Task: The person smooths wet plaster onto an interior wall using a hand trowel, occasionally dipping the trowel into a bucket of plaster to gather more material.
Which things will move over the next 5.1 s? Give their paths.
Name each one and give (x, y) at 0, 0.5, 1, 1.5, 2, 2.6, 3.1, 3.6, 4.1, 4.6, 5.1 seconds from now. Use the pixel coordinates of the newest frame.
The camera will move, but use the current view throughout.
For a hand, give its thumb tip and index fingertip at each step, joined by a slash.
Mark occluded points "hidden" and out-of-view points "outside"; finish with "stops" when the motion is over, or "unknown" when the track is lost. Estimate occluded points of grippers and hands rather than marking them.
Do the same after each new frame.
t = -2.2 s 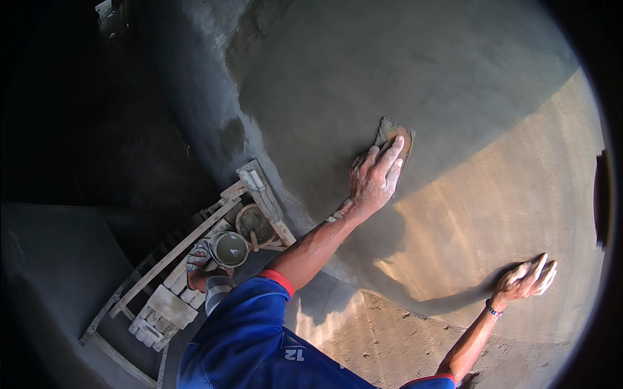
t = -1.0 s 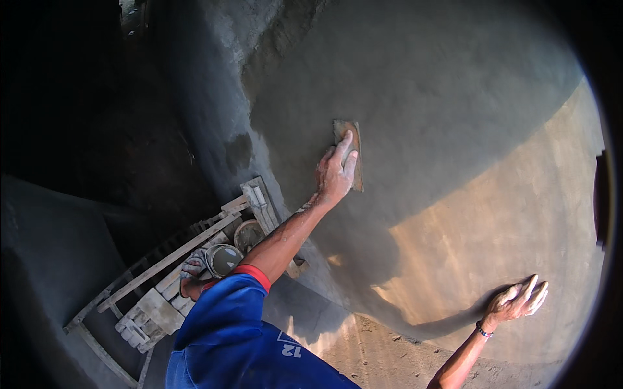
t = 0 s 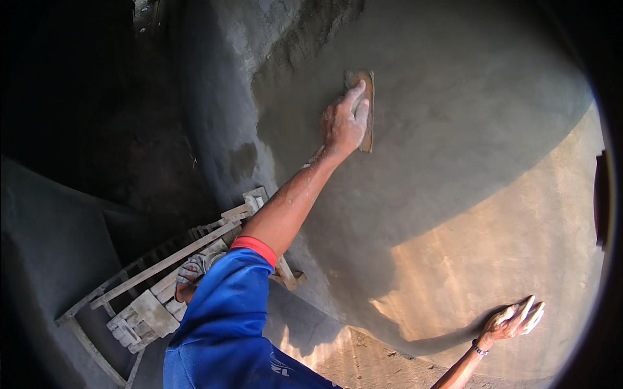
wooden hand trowel: (360, 110) (395, 73) (422, 91) (402, 95) (382, 7) outside (456, 105) (449, 144) (378, 160) (365, 122) (376, 73)
left hand: (362, 107)/(355, 90) (392, 74)/(389, 57) (418, 93)/(417, 73) (410, 94)/(410, 72) outside outside (457, 110)/(463, 84) (447, 145)/(456, 121) (379, 161)/(383, 139) (369, 115)/(364, 94) (382, 71)/(372, 54)

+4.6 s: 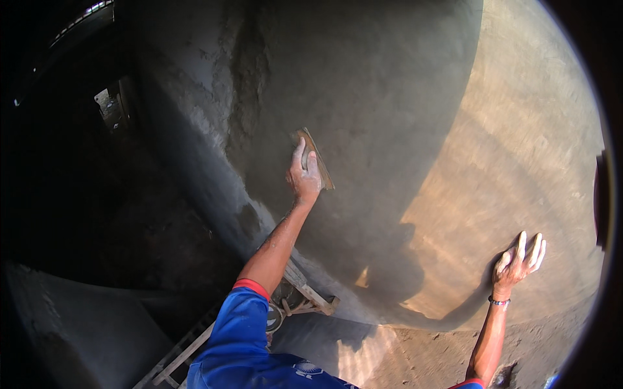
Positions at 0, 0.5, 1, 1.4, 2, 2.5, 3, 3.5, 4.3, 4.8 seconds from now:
wooden hand trowel: (314, 159) (304, 119) (308, 93) (385, 121) (377, 157) (434, 113) (463, 147) (463, 137) (393, 199) (401, 209)
left hand: (315, 153)/(304, 138) (307, 115)/(296, 104) (315, 93)/(308, 75) (391, 124)/(387, 99) (379, 160)/(385, 137) (442, 126)/(445, 96) (463, 158)/(474, 133) (458, 147)/(474, 129) (399, 212)/(404, 194) (401, 221)/(408, 205)
right hand: (512, 249)/(525, 230) (511, 250)/(526, 231) (515, 250)/(523, 232) (513, 248)/(519, 233) (508, 248)/(516, 233) (508, 249)/(518, 232) (505, 247)/(515, 229) (467, 279)/(483, 266) (347, 359)/(351, 349) (342, 367)/(345, 358)

